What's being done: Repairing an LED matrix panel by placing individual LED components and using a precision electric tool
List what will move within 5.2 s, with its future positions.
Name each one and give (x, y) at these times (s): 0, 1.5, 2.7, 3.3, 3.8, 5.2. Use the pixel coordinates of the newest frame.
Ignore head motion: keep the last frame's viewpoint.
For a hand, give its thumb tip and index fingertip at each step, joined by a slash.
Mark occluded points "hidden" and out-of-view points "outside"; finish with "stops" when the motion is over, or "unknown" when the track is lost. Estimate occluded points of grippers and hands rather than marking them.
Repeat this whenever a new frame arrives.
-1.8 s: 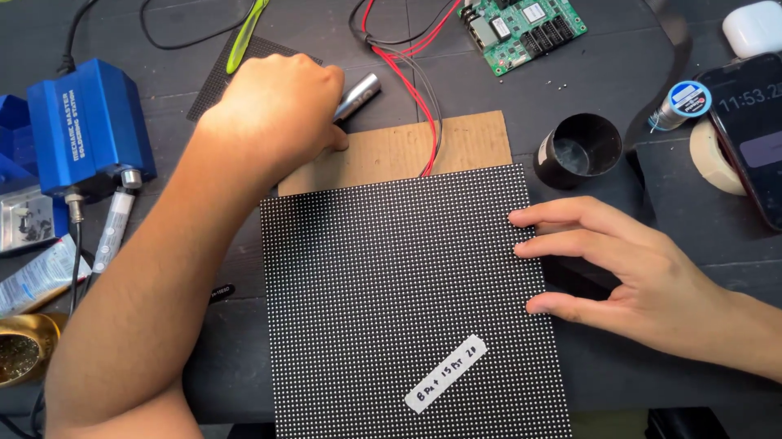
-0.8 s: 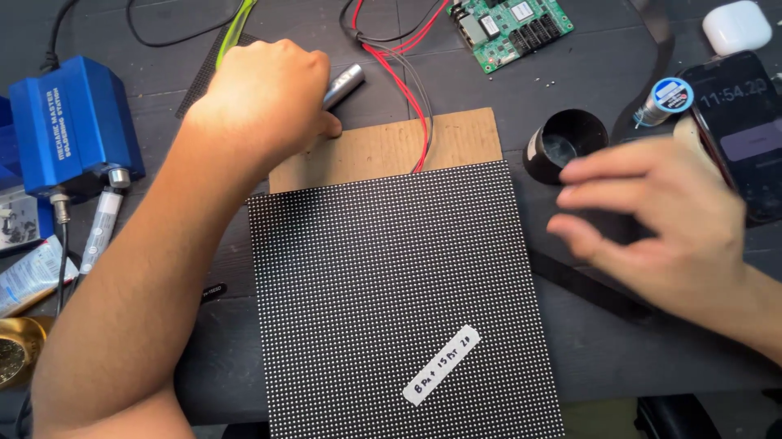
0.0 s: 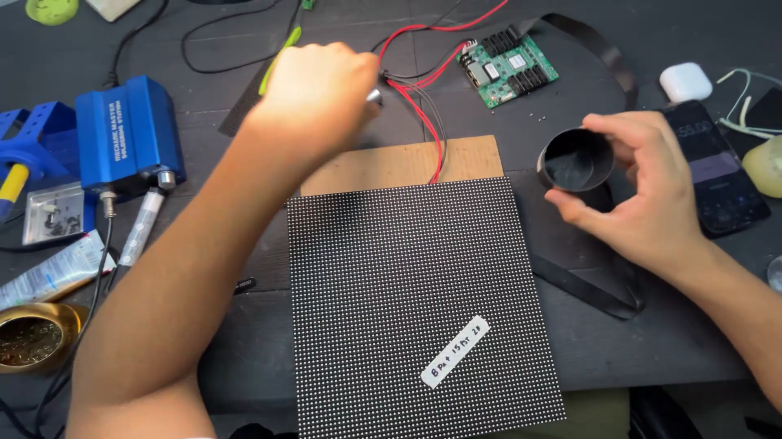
small black cylindrical cup: (575, 161) (516, 204) (508, 194) (509, 194) (503, 205) (510, 214)
silver precision electric screwdriver: (373, 98) (325, 137) stops
left hand: (372, 109)/(354, 89) (498, 193)/(503, 191) (421, 256)/(445, 227) (436, 260)/(456, 247) (428, 255)/(456, 237) (516, 180)/(518, 189)
right hand: (553, 191)/(591, 121) (488, 233)/(512, 171) (496, 222)/(520, 157) (493, 213)/(523, 158) (490, 227)/(514, 171) (495, 245)/(518, 174)

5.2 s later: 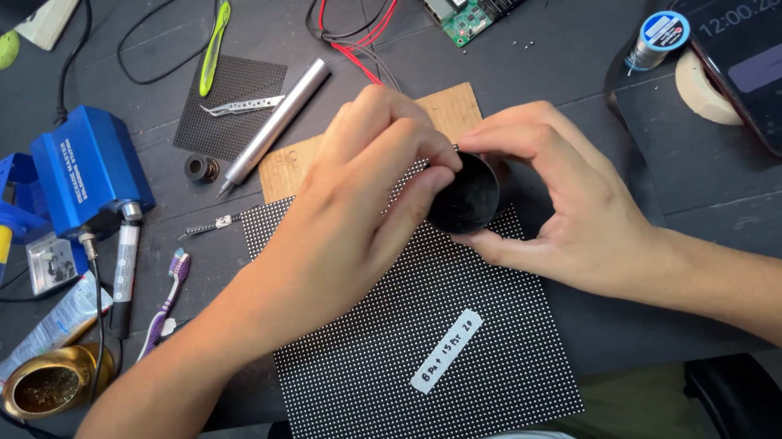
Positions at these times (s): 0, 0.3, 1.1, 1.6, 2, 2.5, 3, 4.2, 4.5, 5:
small black cylindrical cup: (467, 194) (461, 191) (470, 157) (475, 146) (478, 146) (477, 147) (476, 149) (486, 200) (481, 185) (489, 181)
left hand: (435, 167)/(447, 175) (424, 177)/(440, 183) (404, 222)/(413, 193) (413, 241)/(421, 234) (415, 248)/(426, 237) (407, 251)/(422, 244) (411, 247)/(424, 247) (468, 191)/(456, 197) (484, 165)/(480, 161) (462, 171)/(488, 166)
right hand: (456, 235)/(465, 142) (453, 230)/(462, 141) (459, 195)/(474, 114) (466, 185)/(482, 102) (464, 186)/(484, 102) (464, 188)/(480, 106) (466, 189)/(482, 106) (463, 217)/(470, 151) (460, 221)/(481, 128) (474, 212)/(479, 129)

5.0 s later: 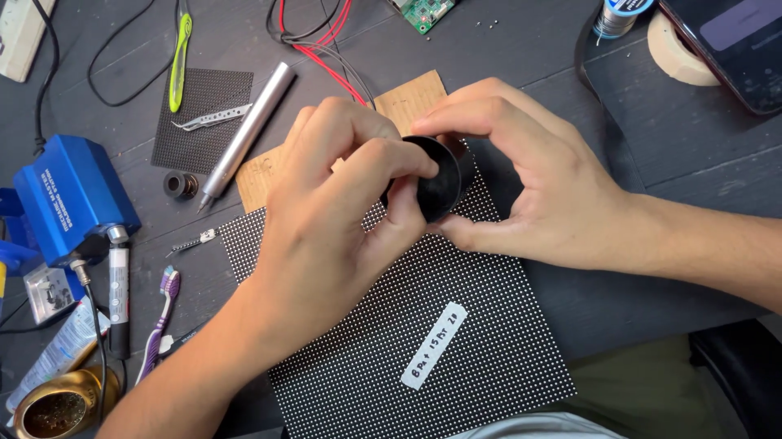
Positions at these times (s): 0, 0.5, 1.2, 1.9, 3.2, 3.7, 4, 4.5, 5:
small black cylindrical cup: (437, 177) (434, 183) (429, 179) (426, 169) (445, 113) (446, 115) (447, 124) (446, 193) (459, 138)
left hand: (402, 171)/(425, 165) (383, 173)/(425, 170) (384, 167)/(418, 175) (388, 178)/(365, 143) (431, 242)/(431, 242) (419, 245)/(434, 249) (403, 235)/(419, 216) (418, 179)/(406, 190) (480, 118)/(473, 122)
right hand: (429, 210)/(419, 125) (424, 220)/(416, 132) (424, 222)/(420, 129) (423, 212)/(421, 122) (441, 164)/(452, 69) (443, 165)/(452, 75) (441, 166)/(445, 81) (433, 195)/(418, 157) (434, 188)/(451, 79)

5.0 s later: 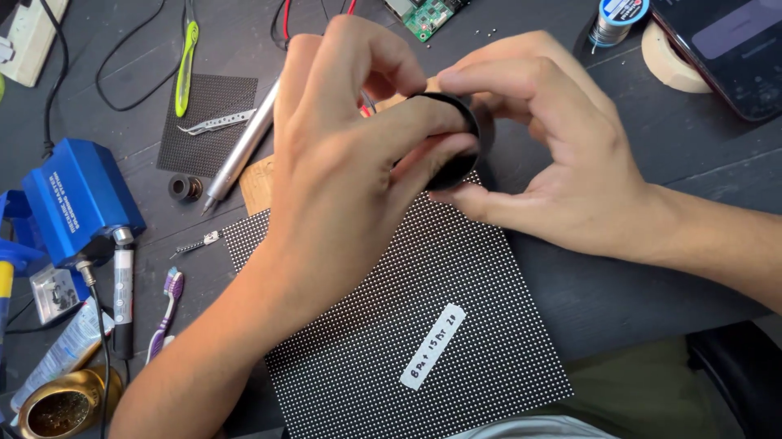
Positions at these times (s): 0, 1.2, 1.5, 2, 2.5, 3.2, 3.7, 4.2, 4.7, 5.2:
small black cylindrical cup: (455, 140) (478, 139) (519, 86) (531, 86) stops
left hand: (473, 120)/(467, 124) (441, 163)/(461, 141) (491, 212)/(501, 197) (505, 207)/(516, 203) (523, 209)/(526, 204) (538, 217)/(534, 210) (526, 212)/(525, 204) (514, 211)/(525, 200) (509, 217)/(511, 213) (507, 220)/(512, 215)
right hand: (431, 188)/(446, 83) (463, 185)/(460, 84) (512, 142)/(529, 39) (521, 138)/(538, 42) (524, 138)/(543, 45) (522, 144)/(539, 50) (520, 141)/(542, 45) (519, 138)/(542, 38) (520, 140)/(544, 38) (518, 140)/(542, 44)

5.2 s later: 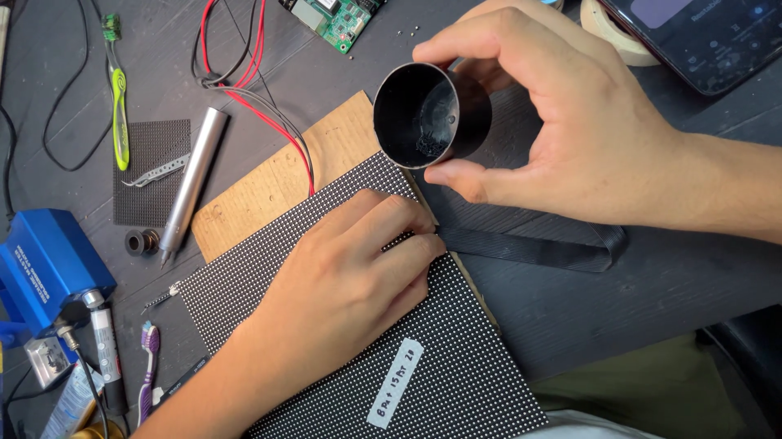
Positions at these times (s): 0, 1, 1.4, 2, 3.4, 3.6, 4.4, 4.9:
small black cylindrical cup: (428, 115) (396, 244) (393, 225) (394, 213) (432, 119) (432, 119) (432, 128) (432, 128)
left hand: (432, 258)/(439, 250) (369, 225)/(356, 254) (365, 240)/(366, 233) (337, 239)/(362, 191) (355, 286)/(401, 267) (355, 274)/(397, 260) (366, 281)/(399, 263) (396, 268)/(384, 268)
right hand: (428, 168)/(425, 59) (395, 261)/(361, 231) (378, 263)/(374, 171) (383, 264)/(374, 158) (443, 172)/(407, 72) (441, 173)/(410, 71) (441, 180)/(412, 85) (441, 180)/(412, 85)

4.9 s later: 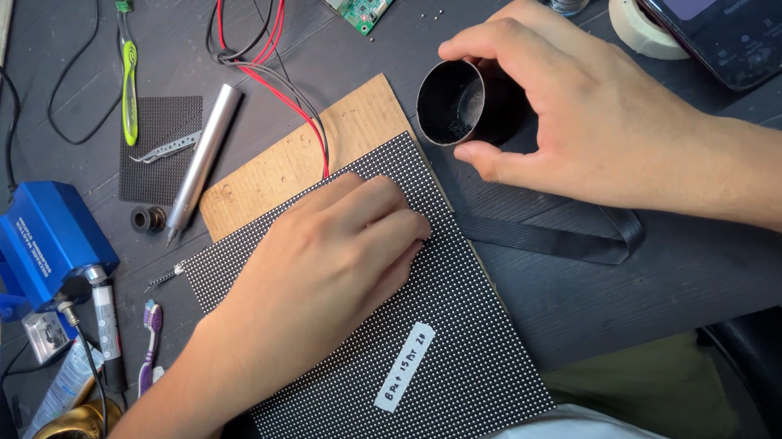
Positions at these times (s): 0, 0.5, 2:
left hand: (423, 242)/(411, 242) (435, 240)/(399, 259) (402, 235)/(387, 261)
right hand: (469, 157)/(448, 57) (469, 155)/(447, 56) (472, 144)/(455, 42)

